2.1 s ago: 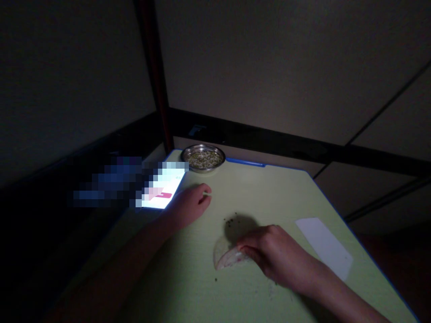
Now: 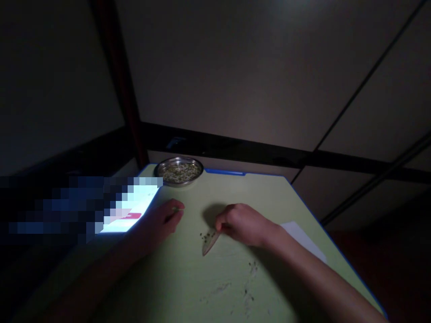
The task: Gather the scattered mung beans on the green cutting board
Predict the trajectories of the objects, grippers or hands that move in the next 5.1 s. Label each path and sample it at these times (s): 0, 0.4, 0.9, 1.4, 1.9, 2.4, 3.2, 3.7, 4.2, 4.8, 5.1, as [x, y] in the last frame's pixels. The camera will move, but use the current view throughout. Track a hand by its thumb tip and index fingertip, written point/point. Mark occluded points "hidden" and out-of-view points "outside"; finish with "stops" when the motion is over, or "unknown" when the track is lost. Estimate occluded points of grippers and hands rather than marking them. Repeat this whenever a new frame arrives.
clear plastic protractor: [211, 240] [253, 259] [256, 264] [247, 254] [260, 252] [259, 245] [255, 238] [276, 242] [269, 244] [257, 234] [251, 242]
left hand: [184, 212]/[184, 212] [186, 214]/[185, 215] [184, 214]/[182, 214] [184, 215]/[183, 215] [186, 215]/[184, 218] [187, 216]/[184, 219] [153, 202]/[154, 199] [122, 207]/[128, 211] [146, 203]/[151, 202] [148, 205]/[153, 202] [154, 206]/[157, 206]
right hand: [224, 229]/[219, 236] [260, 246]/[255, 256] [264, 256]/[258, 266] [257, 249]/[253, 257] [277, 250]/[263, 254] [273, 241]/[258, 244] [268, 248]/[255, 247] [281, 247]/[276, 249] [279, 249]/[270, 251] [271, 240]/[261, 228] [256, 237]/[251, 244]

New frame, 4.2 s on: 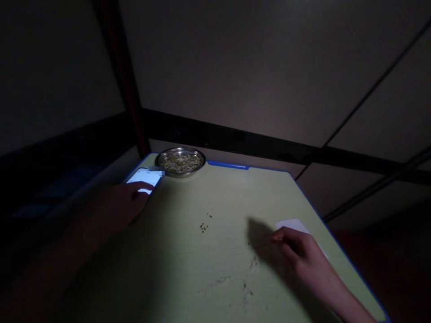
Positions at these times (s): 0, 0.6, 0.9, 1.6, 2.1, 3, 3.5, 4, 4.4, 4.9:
clear plastic protractor: [269, 240] [258, 229] [251, 237] [243, 237] [220, 221] [271, 235] [262, 247] [253, 241] [240, 236] [252, 227]
left hand: [146, 192]/[151, 191] [147, 193]/[152, 191] [153, 195]/[157, 195] [151, 196]/[157, 196] [151, 195]/[154, 199] [156, 197]/[160, 197] [158, 197]/[162, 198] [157, 197]/[162, 198] [158, 198]/[162, 197] [155, 197]/[158, 197]
right hand: [279, 246]/[270, 247] [271, 237]/[261, 223] [257, 232]/[251, 239] [248, 231]/[237, 236] [234, 220]/[221, 222] [283, 241]/[274, 239] [266, 241]/[260, 234] [262, 241]/[255, 234] [247, 235]/[247, 232] [257, 228]/[258, 227]

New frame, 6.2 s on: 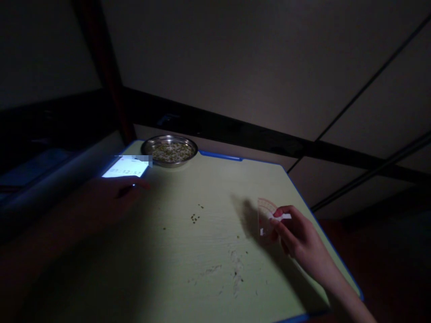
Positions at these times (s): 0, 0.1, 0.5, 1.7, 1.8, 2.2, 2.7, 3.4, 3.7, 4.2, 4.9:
clear plastic protractor: [267, 220] [264, 232] [257, 238] [237, 214] [241, 215] [231, 214] [229, 218] [240, 212] [267, 253] [270, 248] [245, 254]
right hand: [270, 221]/[271, 219] [269, 229]/[270, 220] [261, 236]/[259, 236] [244, 215]/[241, 212] [245, 214]/[242, 212] [237, 213]/[234, 210] [236, 215]/[233, 214] [242, 208]/[243, 198] [270, 263]/[268, 259] [272, 257]/[270, 255] [252, 261]/[249, 262]

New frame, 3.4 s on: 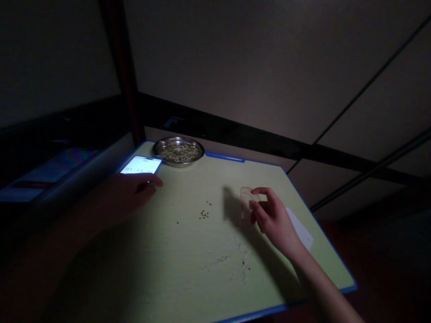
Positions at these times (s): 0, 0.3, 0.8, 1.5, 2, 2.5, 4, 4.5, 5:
clear plastic protractor: [248, 207] [273, 244] [275, 240] [252, 245] [250, 240] [247, 234] [231, 211] [274, 232] [270, 227]
left hand: [159, 185]/[161, 188] [162, 186]/[162, 188] [155, 186]/[153, 188] [154, 186]/[151, 190] [157, 188]/[156, 191] stops
right hand: [250, 203]/[250, 195] [276, 252]/[273, 250] [277, 247]/[275, 246] [259, 251]/[257, 253] [258, 242]/[255, 247] [249, 237]/[249, 241] [241, 213]/[239, 214] [280, 234]/[280, 235] [282, 232]/[281, 233]

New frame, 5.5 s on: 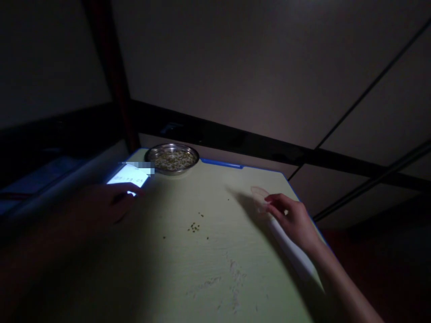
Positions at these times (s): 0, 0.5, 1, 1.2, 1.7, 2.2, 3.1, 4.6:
clear plastic protractor: [261, 200] [228, 205] [198, 223] [186, 220] [207, 221] [195, 222] [186, 225] [190, 216]
small cluster of mung beans: [195, 227] [195, 227] [191, 228] [183, 230] [175, 234] stops
left hand: [137, 194]/[141, 195] [131, 193]/[137, 196] [130, 194]/[139, 196] [130, 194]/[140, 196] [128, 195]/[142, 194] [129, 195]/[142, 195] [127, 195]/[140, 196] [84, 267]/[110, 250]
right hand: [266, 206]/[263, 203] [230, 200]/[233, 206] [204, 219]/[205, 226] [196, 217]/[195, 221] [211, 217]/[214, 221] [203, 216]/[207, 220] [189, 221]/[193, 199] [193, 209]/[197, 197]

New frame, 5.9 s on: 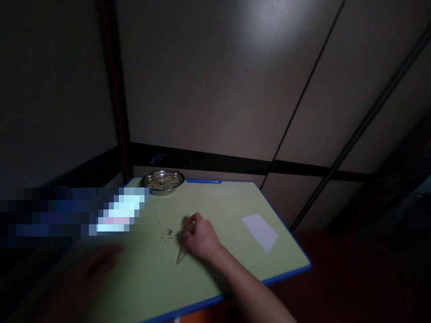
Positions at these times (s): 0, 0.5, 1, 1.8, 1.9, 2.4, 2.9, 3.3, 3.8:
clear plastic protractor: [184, 247] [211, 219] [206, 240] [220, 263] [225, 247] [290, 232] stops
white paper card: [260, 232] [260, 232] [260, 232] [260, 232] [260, 232] [262, 232] [244, 232] [235, 217] [253, 229]
right hand: [187, 236]/[187, 225] [213, 213]/[210, 215] [206, 244]/[204, 248] [228, 255]/[214, 268] [233, 245]/[220, 252] [298, 226]/[298, 225] stops

